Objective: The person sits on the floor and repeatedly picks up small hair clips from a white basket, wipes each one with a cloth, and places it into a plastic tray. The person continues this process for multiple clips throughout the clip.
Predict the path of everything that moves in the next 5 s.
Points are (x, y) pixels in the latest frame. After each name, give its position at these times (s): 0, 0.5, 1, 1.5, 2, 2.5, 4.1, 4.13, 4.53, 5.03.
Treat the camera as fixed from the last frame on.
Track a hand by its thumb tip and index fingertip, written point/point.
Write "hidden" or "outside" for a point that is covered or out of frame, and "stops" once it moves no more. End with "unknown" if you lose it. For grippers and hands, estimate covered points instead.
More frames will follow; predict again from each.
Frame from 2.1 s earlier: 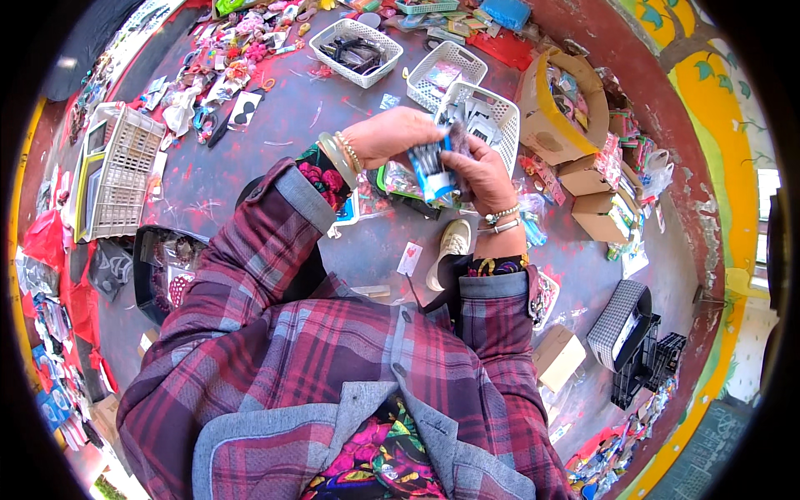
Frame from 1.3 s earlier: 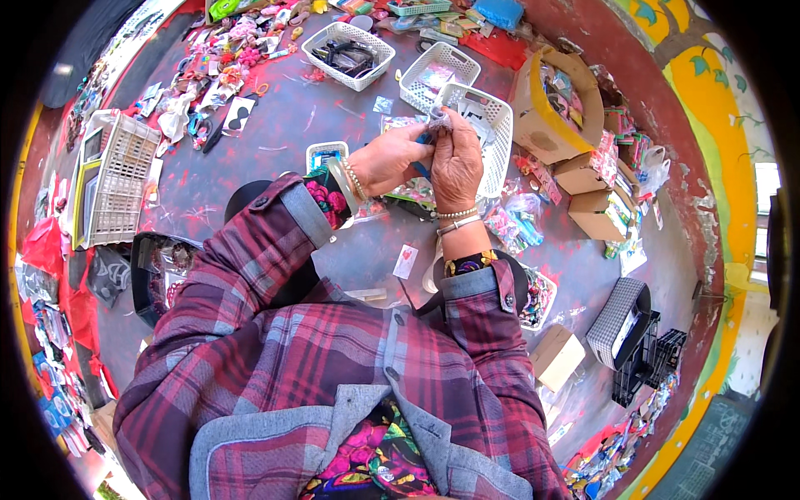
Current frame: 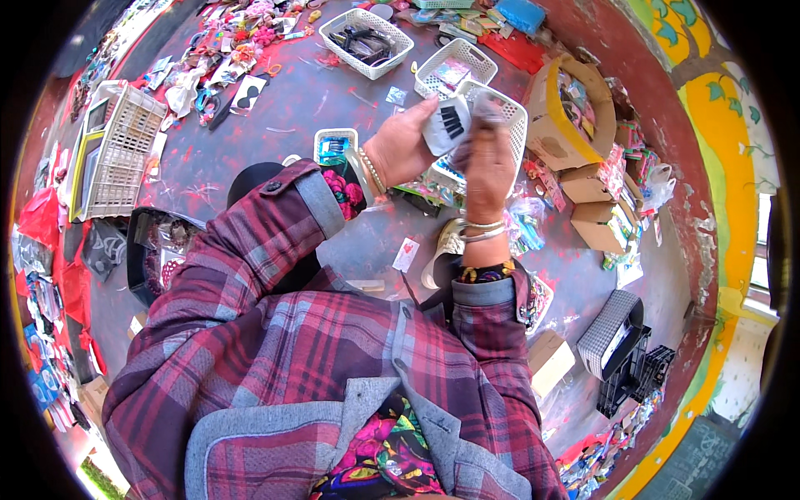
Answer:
purple-grey cloth: (481, 122) (479, 138) (442, 152) (445, 165) (443, 171) (443, 177) (426, 182) (421, 184) (381, 244) (388, 239)
blue card of black hair clips: (446, 126) (439, 136) (342, 135) (336, 179) (338, 183) (338, 181) hidden hidden hidden hidden
left hand: (443, 121)/(459, 114) (422, 104)/(449, 117) (340, 136)/(343, 130) (331, 177)/(331, 174) (334, 187)/(330, 172) (334, 197)/(332, 171) (332, 186)/(334, 171) (331, 183)/(333, 167) (453, 131)/(458, 115) (454, 172)/(470, 157)
right hand: (473, 131)/(481, 108) (484, 132)/(478, 124) (461, 142)/(448, 131) (464, 152)/(453, 141) (462, 158)/(448, 150) (462, 166)/(449, 156) (440, 173)/(425, 167) (434, 176)/(419, 172) (395, 245)/(390, 243) (396, 242)/(396, 238)

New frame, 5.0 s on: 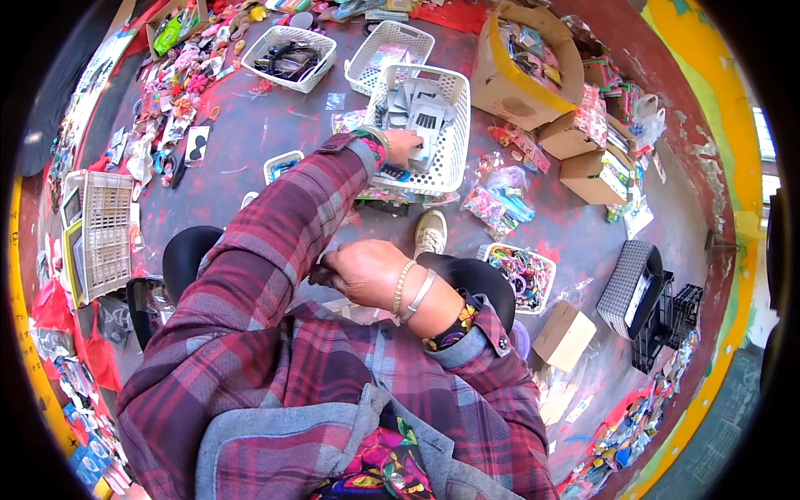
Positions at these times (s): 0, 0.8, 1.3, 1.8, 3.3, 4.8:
purple-grey cloth: (321, 274) (396, 138) (342, 126) (341, 113) (323, 126) (376, 163)
blue card of black hair clips: hidden (348, 133) (334, 151) (332, 133) hidden (280, 146)
left hand: (405, 167)/(419, 144) (311, 125)/(347, 119) (324, 148)/(352, 132) (313, 129)/(339, 116) (341, 156)/(351, 133) (271, 151)/(279, 137)
right hand: (328, 276)/(332, 269) (400, 145)/(404, 109) (346, 133)/(348, 108) (343, 136)/(343, 106) (331, 146)/(331, 117) (389, 137)/(380, 129)

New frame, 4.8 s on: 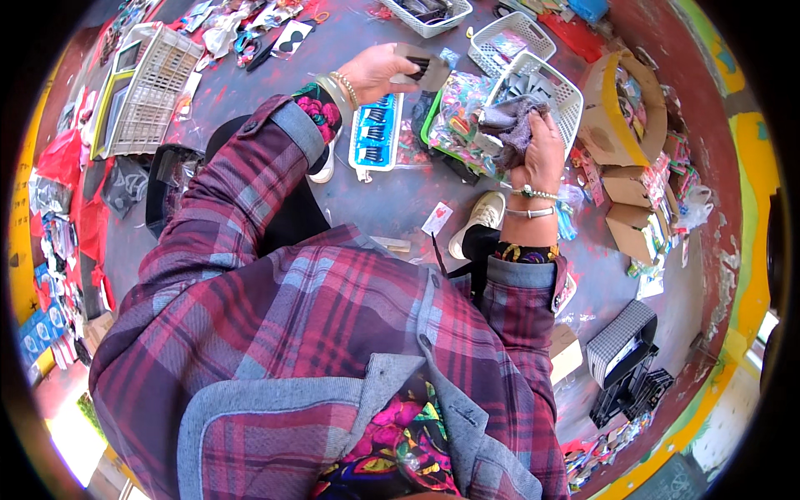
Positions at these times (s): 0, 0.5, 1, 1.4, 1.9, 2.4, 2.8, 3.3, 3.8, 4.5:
purple-grey cloth: (510, 126) (500, 129) (489, 137) (486, 139) (483, 145) (481, 145) (480, 150) (416, 187) (434, 192) (481, 165)
blue card of black hair clips: (422, 67) (369, 108) (376, 111) (379, 113) (379, 112) (378, 113) (380, 113) hidden hidden hidden
blue card of black hair clips: hidden hidden hidden hidden hidden hidden hidden (522, 130) (521, 137) (551, 90)
left hand: (416, 66)/(426, 59) (361, 110)/(361, 112) (369, 115)/(380, 109) (365, 118)/(370, 112) (375, 126)/(377, 109) (368, 125)/(378, 106) (370, 129)/(378, 113) (489, 70)/(496, 63) (504, 136)/(525, 130) (541, 80)/(566, 91)
right hand: (533, 112)/(527, 101) (521, 113)/(513, 101) (508, 122)/(498, 109) (506, 124)/(494, 113) (499, 131)/(492, 117) (499, 128)/(489, 117) (498, 136)/(487, 122) (429, 192)/(421, 182) (450, 200)/(442, 191) (488, 168)/(474, 165)

